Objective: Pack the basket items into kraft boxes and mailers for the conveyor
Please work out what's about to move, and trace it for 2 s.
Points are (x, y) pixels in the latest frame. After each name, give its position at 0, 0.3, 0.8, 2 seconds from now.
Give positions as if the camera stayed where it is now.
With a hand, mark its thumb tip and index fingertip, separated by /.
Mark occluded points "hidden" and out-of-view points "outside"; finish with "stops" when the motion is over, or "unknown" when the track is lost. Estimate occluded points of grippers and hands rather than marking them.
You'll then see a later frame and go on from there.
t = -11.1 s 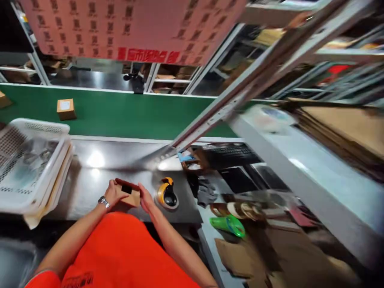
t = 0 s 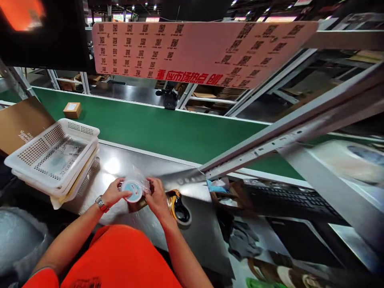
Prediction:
left hand: (131, 193)/(127, 181) (134, 191)/(125, 184) (133, 189)/(123, 185) (134, 183)/(130, 189)
right hand: (147, 191)/(144, 180) (143, 192)/(138, 188) (143, 196)/(137, 192) (142, 197)/(139, 199)

